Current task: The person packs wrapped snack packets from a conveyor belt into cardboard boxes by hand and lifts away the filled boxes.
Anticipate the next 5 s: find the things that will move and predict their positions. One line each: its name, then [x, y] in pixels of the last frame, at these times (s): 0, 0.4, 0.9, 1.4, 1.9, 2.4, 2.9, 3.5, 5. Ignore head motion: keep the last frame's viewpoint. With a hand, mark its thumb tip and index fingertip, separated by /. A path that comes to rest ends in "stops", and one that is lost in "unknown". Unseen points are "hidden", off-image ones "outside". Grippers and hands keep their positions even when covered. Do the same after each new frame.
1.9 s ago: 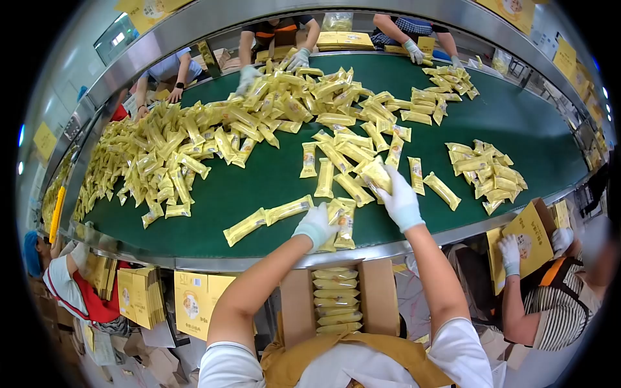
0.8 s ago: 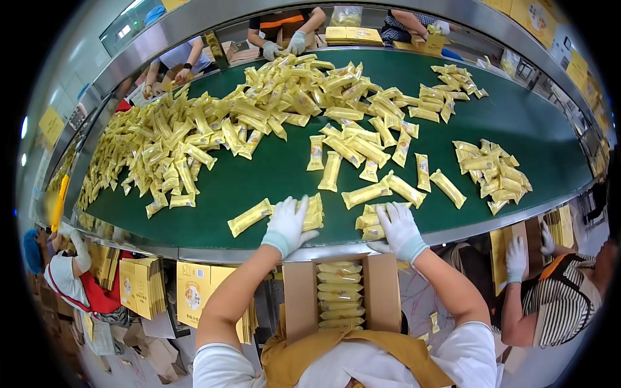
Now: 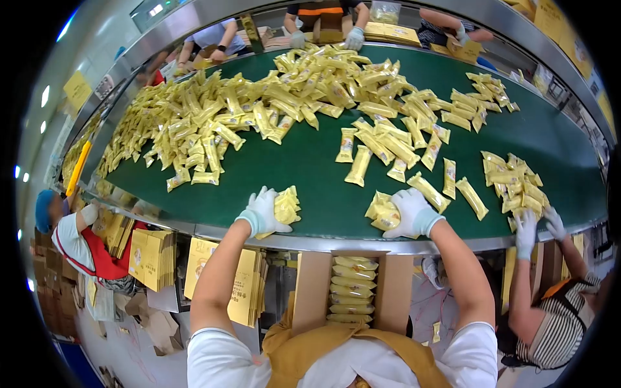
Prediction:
bunch of yellow snack packets: [281, 208] [321, 208] [298, 202] [358, 285] [367, 288] [362, 281] [355, 272] stops
bunch of yellow snack packets: [385, 210] [396, 215] [392, 252] [332, 316] [335, 316] [340, 317] [350, 306] stops
small bunch of yellow snack packets: hidden hidden hidden hidden hidden [362, 167] [359, 158] [340, 192] [301, 214]
small bunch of yellow snack packets: hidden hidden hidden hidden hidden [453, 198] [442, 190] [411, 209] [431, 226]
left hand: [289, 229]/[276, 194] [326, 232]/[317, 184] [315, 225]/[287, 179] [351, 324]/[361, 247] [366, 304]/[373, 259] [348, 301]/[365, 266] [380, 167]/[365, 136] [334, 210]/[345, 186] [302, 230]/[297, 197]
right hand: [388, 236]/[394, 204] [392, 238]/[404, 195] [390, 286]/[405, 220] [345, 320]/[330, 298] [341, 332]/[335, 305] [352, 324]/[351, 310] [437, 175]/[451, 162] [398, 232]/[406, 203] [429, 253]/[445, 221]

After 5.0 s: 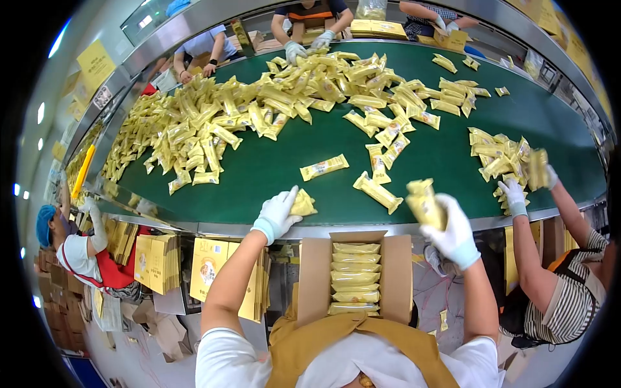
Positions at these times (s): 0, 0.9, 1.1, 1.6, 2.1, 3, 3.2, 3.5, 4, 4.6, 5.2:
yellow cardboard box: [355, 278] [357, 280] [355, 276] [364, 273] [359, 181] hidden hidden hidden hidden hidden hidden
small bunch of yellow snack packets: [300, 204] [362, 305] [363, 304] hidden hidden hidden hidden hidden hidden hidden hidden
small bunch of yellow snack packets: [425, 205] [356, 259] [356, 259] hidden hidden hidden hidden hidden hidden hidden hidden
heap of yellow snack packets: hidden hidden hidden hidden hidden [327, 78] [327, 78] [327, 78] [342, 93] [362, 124] [367, 139]
left hand: [301, 219]/[295, 188] [368, 322]/[371, 283] [370, 319]/[372, 280] [293, 269]/[297, 259] [298, 212]/[317, 202] [294, 5]/outside [261, 121]/[255, 116] [249, 121]/[245, 119] [313, 83]/[316, 82] [342, 128]/[342, 110] [371, 218]/[380, 199]
right hand: [425, 230]/[437, 198] [387, 266]/[398, 244] [365, 240]/[378, 229] [413, 250]/[413, 244] [447, 202]/[440, 212] outside [430, 101]/[434, 87] [439, 116]/[439, 112] [383, 84]/[380, 84] [379, 120]/[377, 108] [397, 189]/[408, 176]

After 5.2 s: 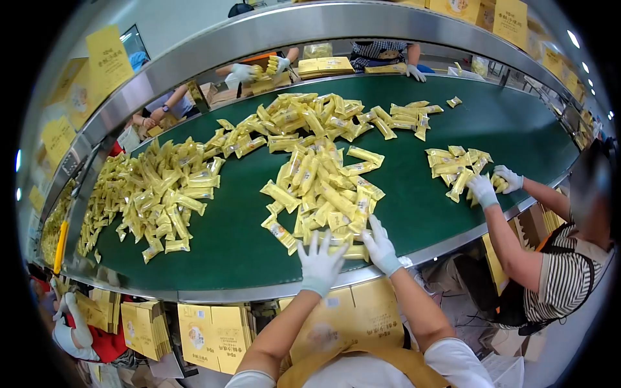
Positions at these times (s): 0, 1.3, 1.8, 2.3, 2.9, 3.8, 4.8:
yellow cardboard box: [342, 318] [381, 321] [375, 328] [343, 319] [351, 322] [363, 328] [342, 322]
left hand: [343, 265]/[348, 246] [331, 378]/[354, 377] outside/[339, 384] [348, 340]/[326, 337] [361, 340]/[362, 301] [315, 329]/[335, 320] [303, 332]/[289, 312]
right hand: [362, 234]/[372, 217] [437, 290]/[436, 270] [428, 301]/[422, 289] [368, 325]/[378, 315] [366, 320]/[397, 271] [397, 320]/[412, 285] [381, 309]/[389, 287]

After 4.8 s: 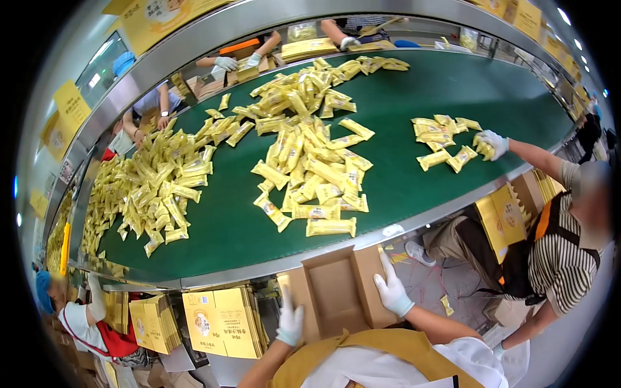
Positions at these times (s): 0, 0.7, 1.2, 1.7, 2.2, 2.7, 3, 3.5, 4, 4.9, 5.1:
bunch of yellow snack packets: hidden [311, 215] [285, 228] [276, 218] [249, 201] [265, 220] [266, 221] [310, 178] [329, 195] [254, 242] [321, 281]
bunch of yellow snack packets: hidden [343, 179] [382, 194] [394, 181] [339, 197] [344, 219] [340, 222] [340, 214] [358, 225] [342, 292] [332, 317]
left hand: [300, 306]/[286, 287] [329, 231]/[328, 207] [302, 246]/[300, 228] [284, 230]/[279, 211] [258, 212]/[242, 209] [273, 231]/[257, 207] [278, 240]/[251, 208] [331, 176]/[318, 173] [338, 218]/[321, 189] [260, 253]/[257, 224] [331, 314]/[318, 250]
right hand: [375, 277]/[382, 255] [330, 184]/[335, 165] [379, 209]/[379, 187] [395, 197]/[400, 178] [348, 207]/[348, 190] [347, 236]/[343, 204] [347, 237]/[349, 207] [347, 231]/[344, 200] [364, 241]/[362, 213] [355, 309]/[323, 276] [343, 315]/[315, 299]

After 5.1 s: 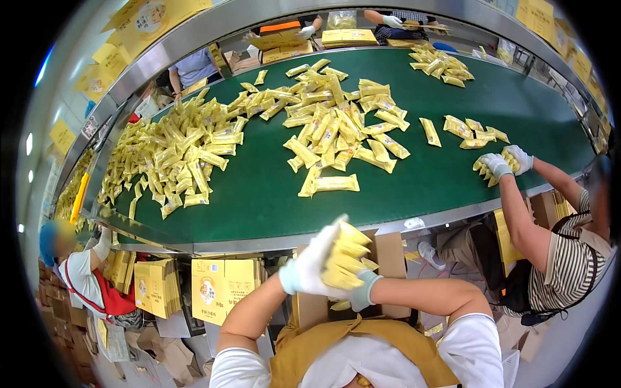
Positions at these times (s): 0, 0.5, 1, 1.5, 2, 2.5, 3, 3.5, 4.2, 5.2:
bunch of yellow snack packets: [346, 257] [358, 264] [356, 266] [347, 262] stops
bunch of yellow snack packets: hidden hidden hidden [315, 154] [319, 169] [317, 180] [324, 196] [293, 196] [288, 198] [302, 197]
bunch of yellow snack packets: hidden hidden hidden [382, 145] [380, 169] [388, 180] [376, 183] [361, 190] [342, 159] [352, 163]
left hand: [352, 292]/[349, 226] [355, 267]/[361, 240] [346, 284]/[359, 251] [345, 168]/[323, 144] [334, 195]/[335, 168] [318, 191]/[311, 174] [323, 213]/[309, 200] [286, 206]/[283, 190] [300, 201]/[296, 190] [312, 216]/[290, 193]
right hand: [354, 301]/[329, 281] [350, 321]/[342, 295] [349, 319]/[346, 293] [356, 156]/[365, 140] [360, 183]/[358, 163] [397, 188]/[396, 164] [387, 194]/[384, 178] [371, 193]/[366, 180] [336, 172]/[345, 150] [342, 169]/[351, 158]

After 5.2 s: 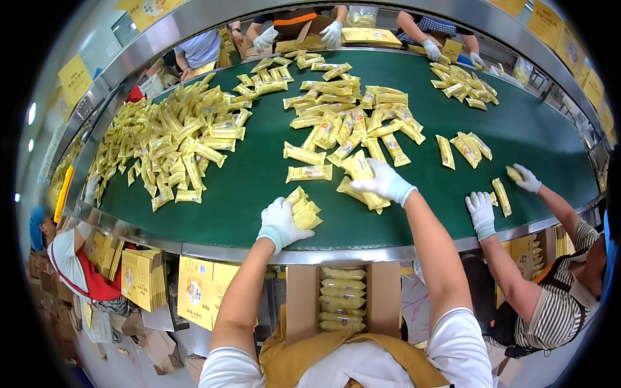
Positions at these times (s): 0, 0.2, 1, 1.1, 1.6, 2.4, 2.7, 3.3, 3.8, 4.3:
bunch of yellow snack packets: [302, 210] [304, 211] [304, 212] [305, 212] [280, 218] [351, 289] [352, 285] [343, 282] stops
bunch of yellow snack packets: [362, 180] [362, 192] [357, 223] [362, 217] [377, 239] [332, 325] [332, 322] [342, 314] stops
small bunch of yellow snack packets: hidden hidden hidden hidden hidden [307, 169] [307, 169] [310, 164] [315, 214] [322, 211]
small bunch of yellow snack packets: hidden hidden hidden hidden hidden [369, 180] [369, 180] [367, 173] [376, 204] [378, 192]
left hand: [311, 233]/[289, 204] [312, 234]/[290, 205] [314, 234]/[292, 204] [315, 235]/[292, 202] [293, 237]/[267, 197] [346, 301]/[354, 265] [339, 306]/[356, 269] [331, 171]/[317, 149] [321, 249]/[329, 213] [314, 218]/[321, 201]
right hand: [351, 189]/[361, 174] [348, 207]/[363, 181] [355, 247]/[365, 214] [360, 243]/[370, 209] [369, 280]/[385, 212] [343, 332]/[337, 311] [347, 336]/[339, 315] [345, 163]/[356, 138] [372, 232]/[369, 205] [380, 203]/[385, 188]

